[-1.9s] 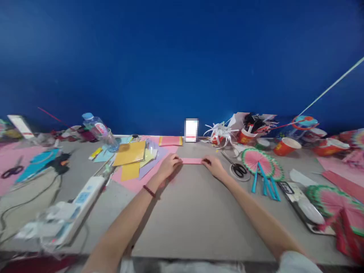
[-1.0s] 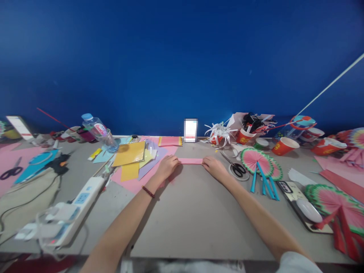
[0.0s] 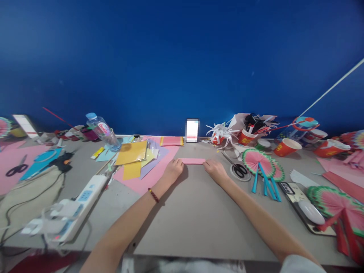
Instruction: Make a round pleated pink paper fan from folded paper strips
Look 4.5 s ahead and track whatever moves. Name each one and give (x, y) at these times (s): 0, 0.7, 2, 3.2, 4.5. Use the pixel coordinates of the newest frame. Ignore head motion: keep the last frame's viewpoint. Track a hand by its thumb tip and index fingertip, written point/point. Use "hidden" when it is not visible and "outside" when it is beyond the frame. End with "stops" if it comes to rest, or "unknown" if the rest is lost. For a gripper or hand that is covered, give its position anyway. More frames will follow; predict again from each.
pink paper strip with yellow ends: (193, 162) (192, 161) (191, 161) (192, 166) (197, 168)
left hand: (179, 166)/(182, 168) (185, 173)/(186, 165) (188, 174)/(191, 165) (196, 161)/(197, 157) (194, 160)/(196, 159)
right hand: (207, 166)/(205, 167) (206, 171)/(201, 167) (200, 171)/(196, 165) (200, 156)/(199, 152) (199, 161)/(197, 161)

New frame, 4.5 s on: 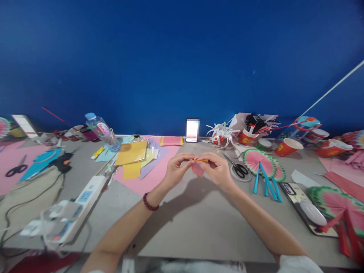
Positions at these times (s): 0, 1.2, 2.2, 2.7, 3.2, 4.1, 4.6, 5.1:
pink paper strip with yellow ends: (197, 168) (196, 169) (194, 174) (192, 180) (195, 175) (199, 173) (197, 173) (202, 167)
left hand: (194, 161)/(196, 159) (196, 162)/(200, 162) (198, 164)/(201, 164) (198, 164)/(199, 166) (199, 165)/(199, 168) (200, 168)/(201, 170) (198, 166)/(197, 171) (200, 170)/(200, 172)
right hand: (199, 162)/(197, 162) (200, 161)/(201, 162) (200, 159)/(200, 160) (199, 159)/(200, 161) (202, 154)/(202, 156) (199, 157)/(201, 158) (198, 159)/(197, 158) (201, 155)/(206, 159)

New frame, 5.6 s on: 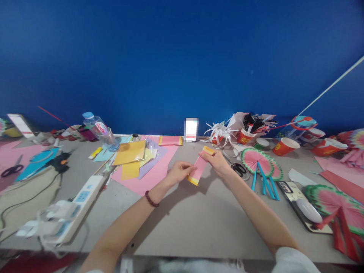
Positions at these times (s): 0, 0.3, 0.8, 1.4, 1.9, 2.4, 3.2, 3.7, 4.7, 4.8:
pink paper strip with yellow ends: (200, 166) (200, 162) (205, 157) (204, 156) (205, 161) (199, 152) (198, 164) (198, 170) (184, 152) (187, 156)
left hand: (197, 167)/(197, 171) (198, 165)/(198, 169) (198, 168)/(199, 169) (198, 166)/(200, 168) (199, 171)/(201, 169) (188, 157)/(187, 153) (198, 168)/(201, 163) (199, 171)/(202, 168) (196, 169)/(194, 162) (196, 168)/(194, 162)
right hand: (199, 153)/(202, 156) (194, 161)/(199, 163) (200, 155)/(203, 155) (201, 154)/(201, 153) (210, 145)/(207, 147) (212, 148)/(212, 146) (195, 168)/(191, 169) (194, 168)/(191, 169) (193, 161)/(195, 158) (193, 160)/(193, 159)

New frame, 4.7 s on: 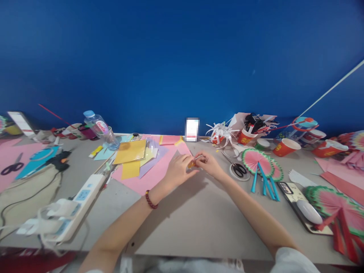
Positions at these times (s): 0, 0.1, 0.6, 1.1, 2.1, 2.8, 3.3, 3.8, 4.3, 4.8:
pink paper strip with yellow ends: (185, 152) (187, 156) (192, 158) (195, 158) (195, 161) (192, 161) stops
left hand: (197, 169)/(195, 162) (196, 168)/(195, 162) (184, 152)/(184, 150) (183, 153)/(181, 151) (184, 160)/(184, 154) (179, 165)/(183, 166) (181, 161)/(184, 162) stops
right hand: (194, 161)/(195, 158) (194, 160)/(194, 159) (203, 165)/(197, 159) (205, 159)/(206, 161) (207, 159)/(206, 160) (202, 162)/(202, 163) (202, 160)/(200, 160) (202, 160)/(200, 161) (202, 162)/(201, 162) (204, 161)/(202, 163)

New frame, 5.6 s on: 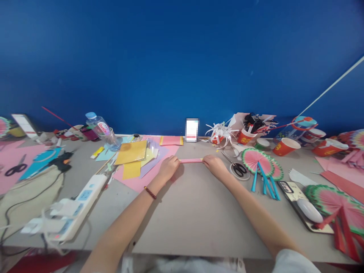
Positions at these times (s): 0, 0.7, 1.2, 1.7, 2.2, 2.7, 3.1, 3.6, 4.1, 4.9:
left hand: (179, 163)/(179, 166) (177, 165)/(179, 167) (178, 165)/(181, 165) (178, 164)/(180, 164) (179, 164)/(179, 165) (177, 165)/(179, 166) (179, 163)/(180, 164) (178, 165)/(180, 165) (187, 173)/(185, 165) (180, 165)/(186, 162)
right hand: (205, 162)/(204, 163) (205, 163)/(203, 164) (204, 162)/(203, 164) (203, 161)/(201, 162) (204, 162)/(203, 164) (204, 162)/(204, 164) (204, 162)/(204, 164) (205, 163)/(204, 164) (199, 172)/(195, 162) (198, 169)/(195, 162)

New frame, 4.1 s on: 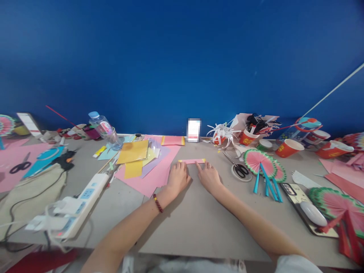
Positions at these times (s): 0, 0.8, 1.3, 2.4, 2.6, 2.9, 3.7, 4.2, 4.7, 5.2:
pink paper strip with yellow ends: (192, 161) (193, 161) (191, 159) (198, 164) (197, 165) (197, 167) (198, 167) (196, 170) (196, 177) (191, 175)
left hand: (188, 174)/(186, 165) (181, 165)/(187, 162) (190, 160)/(191, 156) (195, 166)/(200, 162) (195, 166)/(201, 164) (197, 168)/(202, 166) (196, 167)/(202, 165) (196, 166)/(199, 166) (198, 162)/(196, 160) (191, 157)/(190, 158)
right hand: (200, 173)/(197, 162) (200, 170)/(196, 163) (196, 161)/(194, 159) (201, 163)/(199, 163) (199, 166)/(197, 164) (200, 167)/(199, 165) (201, 164)/(199, 166) (199, 168)/(198, 167) (198, 163)/(196, 164) (192, 167)/(190, 166)

